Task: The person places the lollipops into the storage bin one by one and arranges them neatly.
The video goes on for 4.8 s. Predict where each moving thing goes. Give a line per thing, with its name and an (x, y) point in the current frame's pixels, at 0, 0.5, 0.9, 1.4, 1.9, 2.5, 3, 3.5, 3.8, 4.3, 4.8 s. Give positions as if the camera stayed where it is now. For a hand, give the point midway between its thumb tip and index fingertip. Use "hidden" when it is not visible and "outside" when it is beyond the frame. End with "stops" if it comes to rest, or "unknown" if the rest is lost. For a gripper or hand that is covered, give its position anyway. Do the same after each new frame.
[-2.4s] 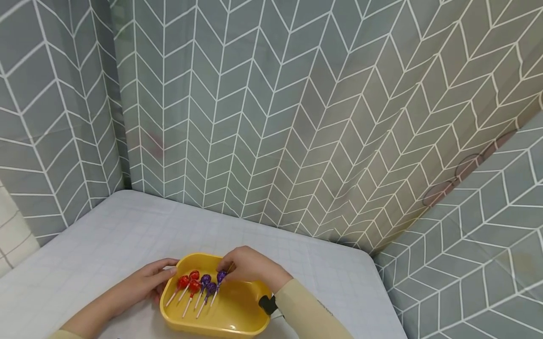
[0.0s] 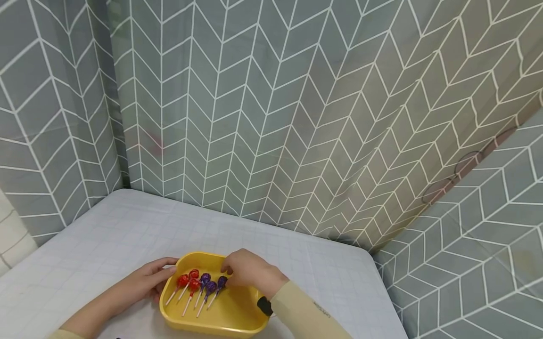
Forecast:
green lollipop: hidden hidden hidden (316, 317) (316, 317) (316, 317) (314, 317) (315, 316) (314, 314) (311, 295) (284, 273)
right hand: (221, 283) (235, 271) (256, 273) (284, 282) (303, 297) (315, 305) (316, 316) (315, 319) (314, 315) (310, 296) (282, 275)

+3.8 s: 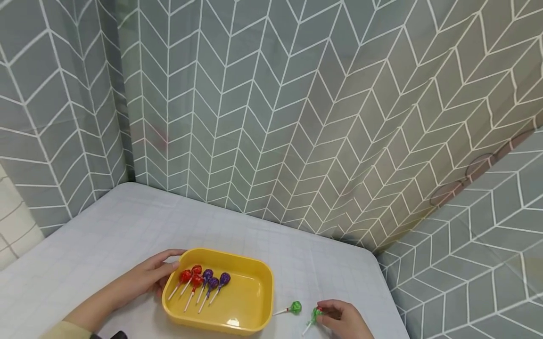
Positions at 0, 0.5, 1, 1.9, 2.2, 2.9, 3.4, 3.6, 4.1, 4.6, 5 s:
green lollipop: (316, 315) (314, 295) (287, 272) (247, 269) (240, 271) (234, 280) (230, 288) (229, 290) stops
right hand: (316, 315) (312, 295) (285, 274) (243, 270) (235, 273) (230, 282) (228, 290) (226, 293) stops

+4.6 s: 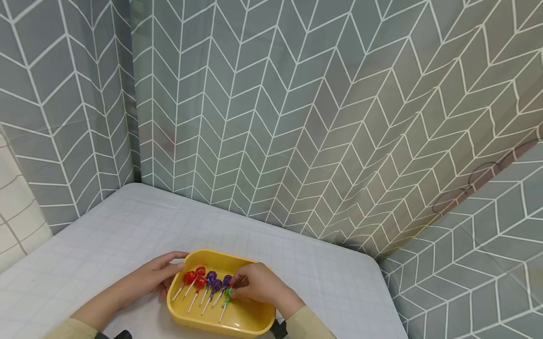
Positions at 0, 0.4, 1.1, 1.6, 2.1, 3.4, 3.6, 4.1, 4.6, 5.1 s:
green lollipop: (298, 311) (298, 311) (298, 311) (298, 311) (298, 311) (298, 310) (298, 309) (298, 310) (302, 305) (306, 298)
right hand: (227, 296) (228, 295) (251, 279) (285, 281) (302, 294) (294, 314) (294, 315) (294, 316) (298, 309) (301, 302)

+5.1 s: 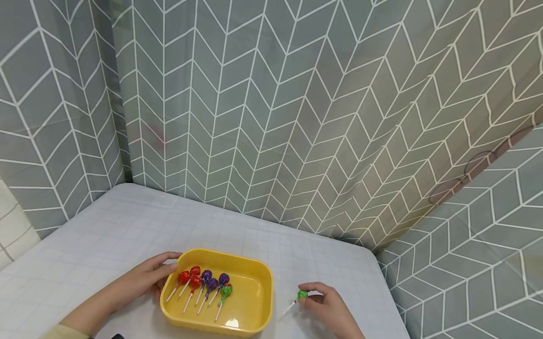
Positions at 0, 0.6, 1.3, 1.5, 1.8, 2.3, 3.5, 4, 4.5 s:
green lollipop: (302, 295) (305, 289) (295, 279) (290, 273) (278, 272) (260, 270) (239, 280) (237, 282) hidden
right hand: (298, 298) (300, 291) (293, 280) (286, 276) (275, 275) (257, 273) (236, 286) (234, 286) unknown

